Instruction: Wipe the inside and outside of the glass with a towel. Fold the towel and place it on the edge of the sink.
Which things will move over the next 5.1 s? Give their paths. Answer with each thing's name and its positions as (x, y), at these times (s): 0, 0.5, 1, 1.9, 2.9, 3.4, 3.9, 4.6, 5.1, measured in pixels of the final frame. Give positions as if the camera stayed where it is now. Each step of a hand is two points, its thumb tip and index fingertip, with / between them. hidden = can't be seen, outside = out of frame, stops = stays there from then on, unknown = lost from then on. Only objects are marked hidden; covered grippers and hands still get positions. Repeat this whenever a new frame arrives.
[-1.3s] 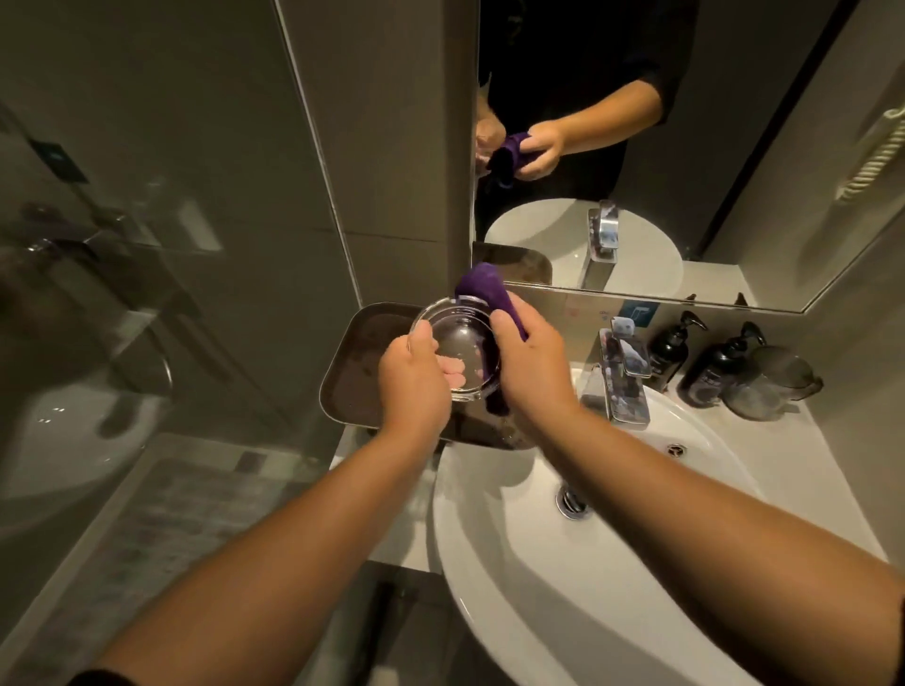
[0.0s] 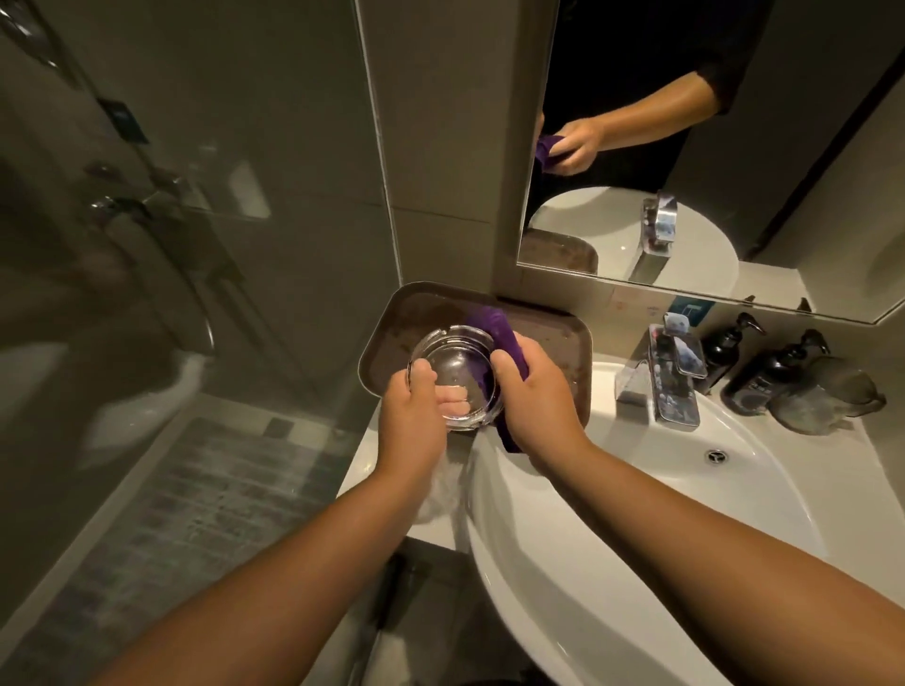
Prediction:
small clear glass: (457, 376) (405, 483) (390, 477) (388, 478) (386, 487) stops
purple towel: (499, 339) (443, 459) (438, 492) (436, 468) (600, 583) outside outside (621, 661) (614, 680)
left hand: (414, 363)/(437, 374) (373, 462)/(372, 485) (361, 462)/(351, 468) (363, 464)/(348, 466) (588, 588)/(607, 556) outside outside (592, 633)/(582, 620) outside/(609, 672)
right hand: (501, 346)/(488, 334) (431, 460)/(448, 456) (429, 456)/(430, 455) (427, 453)/(432, 455) (669, 649)/(659, 565) outside outside (709, 672)/(703, 636) outside

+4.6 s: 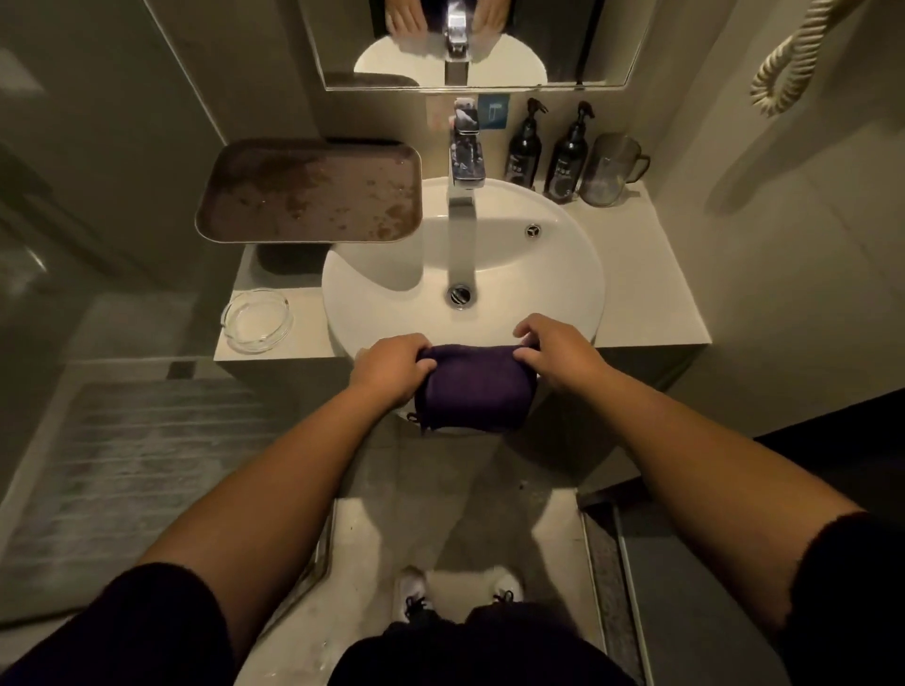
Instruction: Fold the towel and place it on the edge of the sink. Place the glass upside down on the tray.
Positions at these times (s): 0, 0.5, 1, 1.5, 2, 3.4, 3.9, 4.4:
small clear glass: (256, 321) (256, 321) (256, 321) (256, 321) (256, 321) (249, 316) (231, 265) (261, 163)
purple towel: (475, 386) (470, 398) (469, 397) (470, 397) (461, 407) (461, 407) (461, 407) hidden
left hand: (433, 354)/(429, 354) (459, 402)/(454, 381) (444, 425)/(439, 381) (448, 417)/(439, 381) (353, 391)/(310, 346) (258, 342)/(219, 301) (241, 294)/(190, 247) (269, 189)/(227, 146)
right hand: (515, 350)/(513, 334) (479, 415)/(483, 388) (506, 404)/(477, 378) (495, 414)/(487, 385) (397, 376)/(392, 322) (256, 348)/(258, 292) (235, 295)/(230, 236) (267, 192)/(268, 142)

